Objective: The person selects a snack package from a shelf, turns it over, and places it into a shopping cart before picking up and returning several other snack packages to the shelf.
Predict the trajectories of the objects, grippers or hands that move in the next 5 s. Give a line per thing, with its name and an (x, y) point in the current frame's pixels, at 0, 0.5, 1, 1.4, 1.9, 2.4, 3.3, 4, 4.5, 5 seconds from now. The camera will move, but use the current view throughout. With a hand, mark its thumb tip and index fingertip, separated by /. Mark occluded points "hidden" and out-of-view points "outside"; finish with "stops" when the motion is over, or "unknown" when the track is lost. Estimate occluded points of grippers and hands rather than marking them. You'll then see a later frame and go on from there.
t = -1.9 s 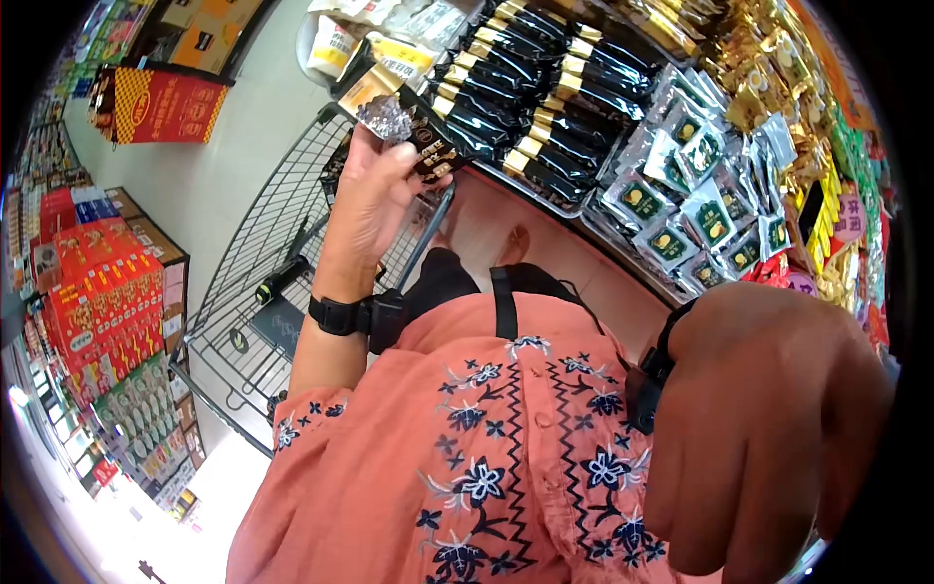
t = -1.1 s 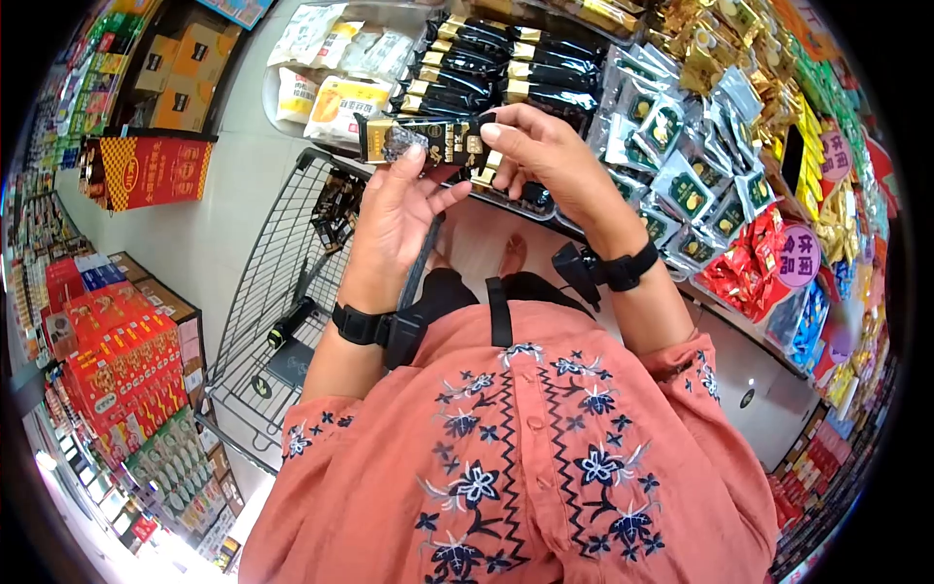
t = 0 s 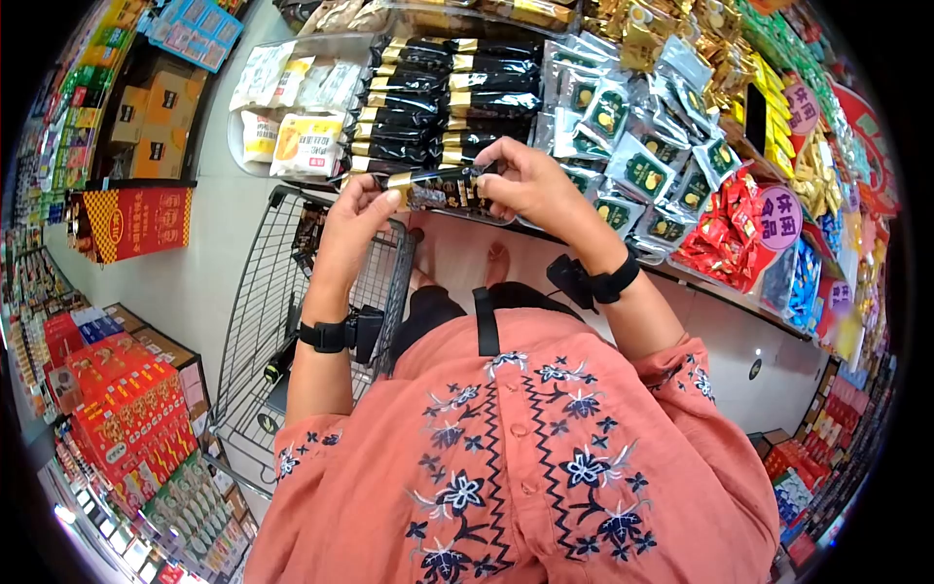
black and gold snack packet: (435, 188) (462, 126) (475, 122) (476, 121) (472, 124) (487, 116) stops
black and gold snack packet: hidden hidden hidden hidden hidden (307, 323) (356, 314) (284, 264) (299, 238) (346, 226)
left hand: (394, 191)/(392, 179) (436, 140)/(421, 119) (448, 133)/(436, 110) (449, 133)/(436, 106) (441, 134)/(430, 102) (259, 263)/(258, 263) (371, 314)/(363, 328) (307, 274)/(301, 275) (286, 262)/(314, 250) (323, 245)/(347, 241)
right hand: (481, 183)/(480, 170) (515, 130)/(514, 115) (520, 120)/(518, 111) (515, 125)/(517, 111) (502, 130)/(507, 121) (383, 216)/(380, 210) (349, 278)/(351, 274) (292, 252)/(305, 247) (327, 188)/(327, 187) (375, 159)/(367, 162)

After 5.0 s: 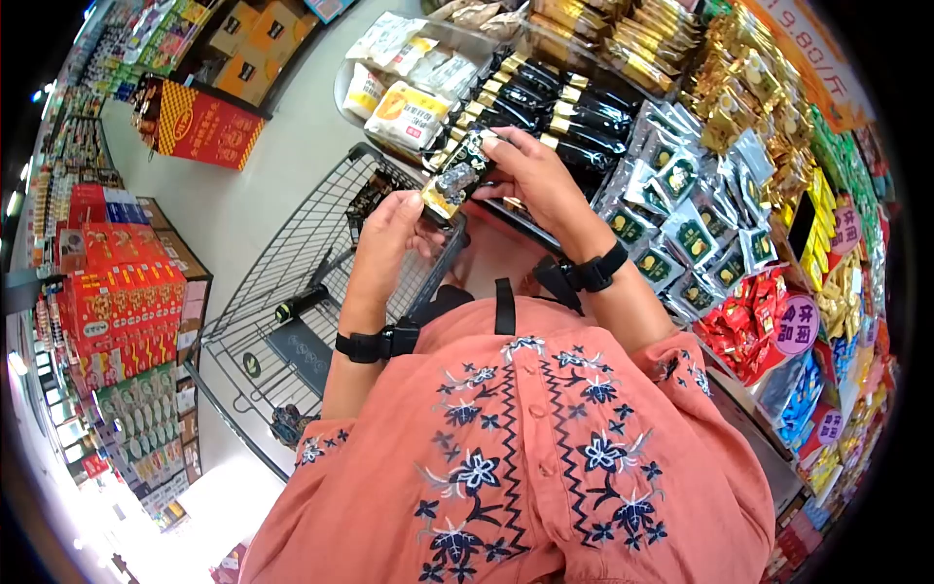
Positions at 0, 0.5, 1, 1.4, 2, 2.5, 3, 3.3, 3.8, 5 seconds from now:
black and gold snack packet: (460, 175) (513, 185) (529, 193) (542, 191) (565, 183) (566, 166) (566, 164) (565, 165) (563, 169) hidden
left hand: (412, 194)/(431, 201) (437, 181)/(454, 190) (448, 177)/(463, 186) (471, 175)/(477, 174) (521, 162)/(519, 152) (531, 151)/(528, 142) (534, 148)/(526, 140) (533, 146)/(524, 138) (404, 155)/(404, 154) (365, 225)/(351, 224)
right hand: (487, 140)/(475, 141) (547, 145)/(529, 148) (562, 163)/(550, 162) (572, 187)/(565, 157) (591, 204)/(599, 184) (598, 185)/(597, 172) (598, 190)/(598, 181) (595, 194)/(592, 186) (518, 207)/(514, 197) (411, 248)/(411, 248)

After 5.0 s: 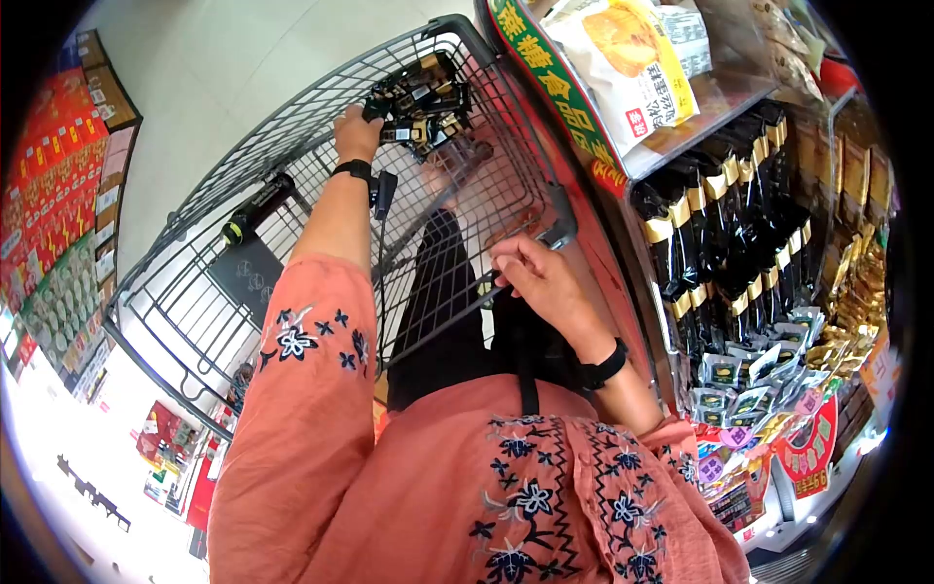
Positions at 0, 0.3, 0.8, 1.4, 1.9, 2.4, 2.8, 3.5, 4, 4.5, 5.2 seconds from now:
black and gold snack packet: (382, 120) (362, 145) (579, 336) (731, 419) (744, 448) (722, 476) (714, 463) (678, 399) (690, 410) (716, 383) (712, 374)
left hand: (381, 121)/(358, 110) (366, 138)/(347, 148) (544, 336)/(546, 286) (704, 448)/(700, 403) (710, 466)/(731, 418) (715, 484)/(737, 440) (713, 491)/(738, 439) (692, 419)/(694, 362) (693, 420)/(697, 382) (702, 393)/(702, 360) (708, 373)/(702, 335)
right hand: (500, 263)/(494, 254) (519, 275)/(511, 264) (631, 391)/(608, 336) (756, 426)/(740, 406) (746, 467)/(766, 440) (702, 472)/(719, 487) (698, 460)/(717, 442) (675, 433)/(682, 405) (723, 412)/(727, 378) (738, 396)/(741, 364) (734, 393)/(727, 366)

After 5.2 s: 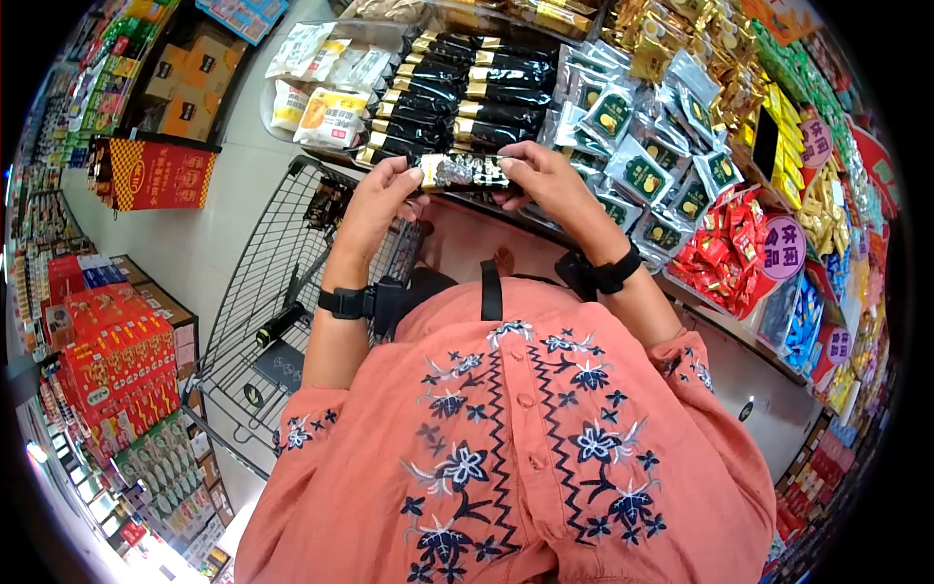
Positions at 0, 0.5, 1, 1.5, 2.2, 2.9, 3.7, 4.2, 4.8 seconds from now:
black and gold snack packet: (463, 172) (455, 174) (476, 184) (474, 203) (474, 201) (479, 171) (480, 149) (481, 147) (456, 146)
left hand: (416, 171)/(417, 165) (412, 177)/(414, 169) (448, 213)/(452, 209) (455, 226)/(454, 234) (449, 225)/(452, 232) (436, 172)/(437, 164) (448, 146)/(442, 120) (448, 143)/(439, 127) (289, 193)/(295, 195)
right hand: (503, 161)/(497, 160) (501, 156)/(491, 151) (493, 137)/(478, 136) (480, 145)/(467, 148) (494, 155)/(476, 152) (517, 153)/(514, 141) (516, 168)/(516, 146) (513, 164)/(516, 151) (472, 150)/(461, 146)

